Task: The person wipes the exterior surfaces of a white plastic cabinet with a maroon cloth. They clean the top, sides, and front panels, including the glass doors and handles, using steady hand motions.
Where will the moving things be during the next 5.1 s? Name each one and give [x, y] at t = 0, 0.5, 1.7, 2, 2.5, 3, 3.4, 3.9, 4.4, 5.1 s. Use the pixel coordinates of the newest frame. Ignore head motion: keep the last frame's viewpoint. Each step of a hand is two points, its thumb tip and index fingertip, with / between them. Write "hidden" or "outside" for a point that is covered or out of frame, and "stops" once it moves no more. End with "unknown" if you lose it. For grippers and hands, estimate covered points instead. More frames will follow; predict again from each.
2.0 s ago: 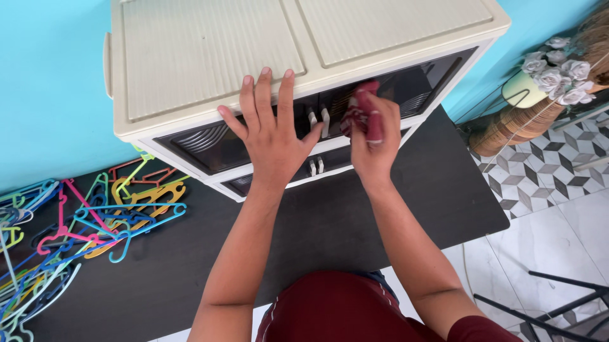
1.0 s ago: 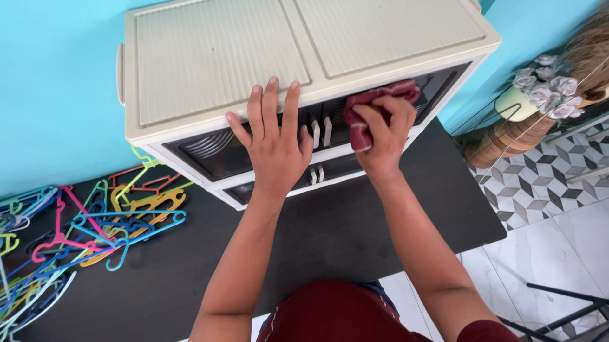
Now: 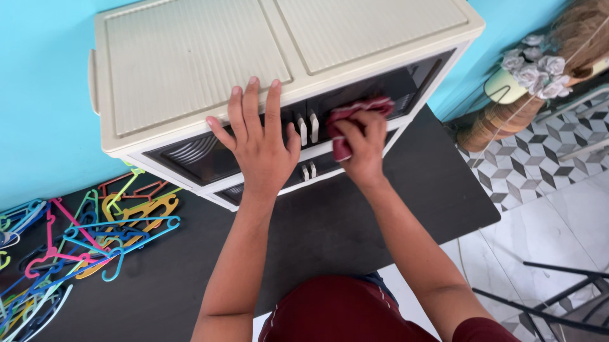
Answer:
maroon cloth: [354, 120] [407, 93] [379, 124] [430, 100] [441, 72] [321, 112] [461, 66] [419, 126] [354, 149] [400, 133]
left hand: [288, 125]/[276, 85] [288, 126]/[275, 85] [284, 124]/[266, 87] [281, 126]/[261, 92] stops
right hand: [339, 138]/[339, 122] [399, 100]/[399, 90] [372, 141]/[367, 122] [413, 117]/[418, 102] [414, 94]/[422, 72] [316, 132]/[296, 119] [434, 83]/[441, 65] [408, 136]/[406, 123] [349, 165]/[340, 148] [393, 149]/[386, 136]

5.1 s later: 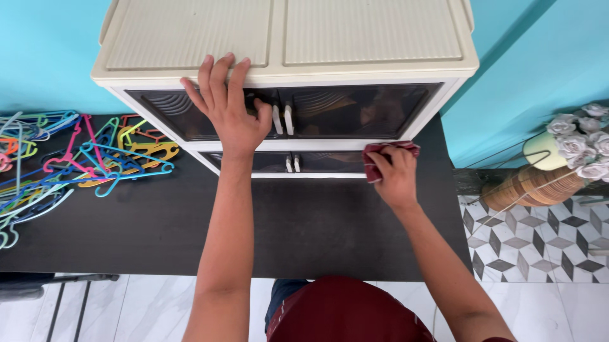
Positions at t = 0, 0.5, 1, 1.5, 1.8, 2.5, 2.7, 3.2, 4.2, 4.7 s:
maroon cloth: [386, 156] [360, 159] [297, 155] [279, 162] [273, 163] [211, 162] [188, 162] [298, 159] [164, 101] [193, 146]
left hand: [256, 101]/[247, 63] [252, 104]/[242, 60] [163, 93]/[152, 66] [116, 80]/[121, 65] [121, 85]/[124, 64] [122, 87]/[120, 67] [119, 86]/[119, 65] [120, 84]/[119, 64] [43, 79]/[87, 34] [42, 75]/[103, 40]
right hand: [376, 169]/[370, 153] [351, 170]/[346, 154] [292, 160]/[290, 146] [282, 155]/[287, 145] [275, 156]/[280, 146] [209, 156]/[213, 147] [187, 157]/[188, 147] [300, 153]/[304, 145] [165, 120]/[139, 97] [193, 159]/[174, 140]

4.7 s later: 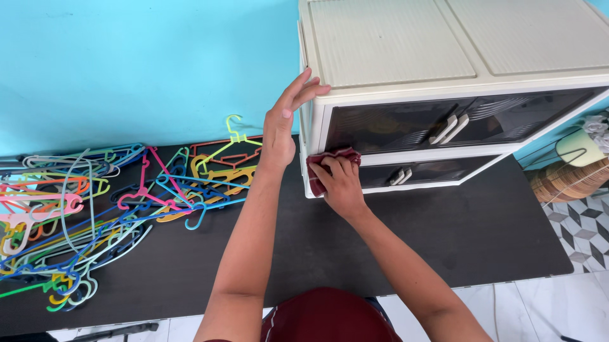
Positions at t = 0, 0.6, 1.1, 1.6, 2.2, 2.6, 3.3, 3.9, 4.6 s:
maroon cloth: [329, 166] [352, 119] [380, 115] [361, 112] [414, 114] [385, 118] [417, 145] [422, 134] [408, 136]
left hand: [282, 107]/[307, 67] [290, 104]/[311, 74] [302, 105]/[313, 81] [311, 105]/[310, 84] [320, 108]/[324, 94] [326, 106]/[333, 97] stops
right hand: [325, 179]/[313, 162] [332, 135]/[329, 115] [363, 134]/[360, 112] [342, 133]/[339, 105] [398, 127]/[403, 100] [364, 134]/[369, 113] [419, 142]/[435, 132] [423, 128]/[441, 115] [409, 129]/[427, 117]

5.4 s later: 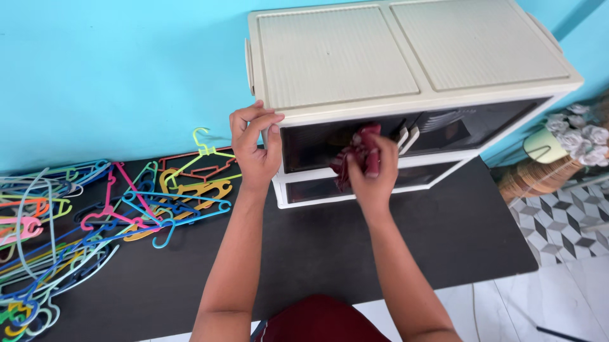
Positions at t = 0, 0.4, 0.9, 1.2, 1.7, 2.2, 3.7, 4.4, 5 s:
maroon cloth: [355, 155] [354, 169] [348, 176] [350, 168] [339, 178] [344, 154] [322, 163] [307, 168] [310, 159]
right hand: [352, 156]/[372, 138] [355, 166]/[363, 149] [348, 174]/[352, 161] [351, 164]/[358, 147] [339, 178]/[343, 162] [346, 154]/[352, 135] [324, 163]/[328, 145] [308, 167]/[312, 149] [312, 159]/[317, 140]

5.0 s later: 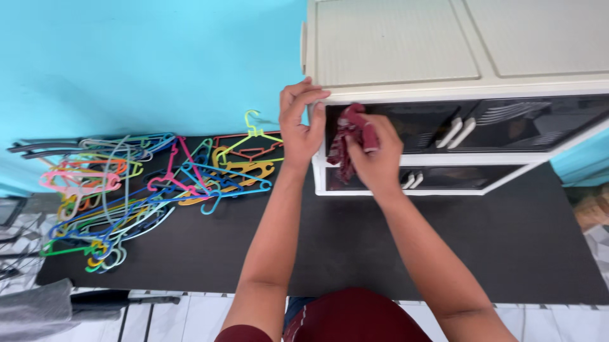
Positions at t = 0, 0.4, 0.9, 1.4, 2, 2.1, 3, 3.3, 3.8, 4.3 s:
maroon cloth: [349, 138] [336, 169] [332, 151] [334, 153] [337, 169] [341, 160] [336, 186] [338, 179] [362, 179] [351, 181]
left hand: [320, 103]/[326, 93] [320, 105]/[327, 95] [318, 104]/[323, 96] [317, 102]/[324, 97] [316, 100]/[323, 95] [316, 103]/[324, 97] [316, 110]/[323, 98] [318, 113]/[323, 101] [315, 115]/[322, 103] [319, 115]/[323, 114]
right hand: [351, 138]/[358, 119] [336, 167]/[339, 153] [330, 148]/[335, 130] [335, 151]/[338, 133] [337, 168]/[339, 150] [342, 160]/[343, 140] [337, 186]/[344, 173] [338, 176]/[349, 168] [360, 177]/[370, 169] [351, 180]/[360, 172]

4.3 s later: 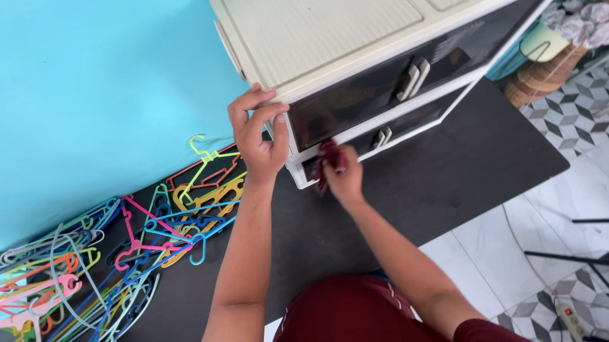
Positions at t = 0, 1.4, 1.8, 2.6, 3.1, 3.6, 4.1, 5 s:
maroon cloth: [328, 162] [373, 133] [433, 105] [450, 96] [472, 78] [442, 110] [445, 100] [414, 130]
left hand: [281, 113]/[285, 110] [265, 103]/[261, 100] [386, 78]/[383, 67] [483, 28]/outside [481, 24]/outside [477, 22]/outside [481, 18]/outside [478, 15]/outside
right hand: [327, 161]/[333, 150] [371, 135]/[376, 119] [432, 104]/[442, 91] [446, 97]/[458, 83] [472, 77]/[483, 59] [443, 104]/[450, 93] [449, 92]/[455, 82] [420, 123]/[417, 118]

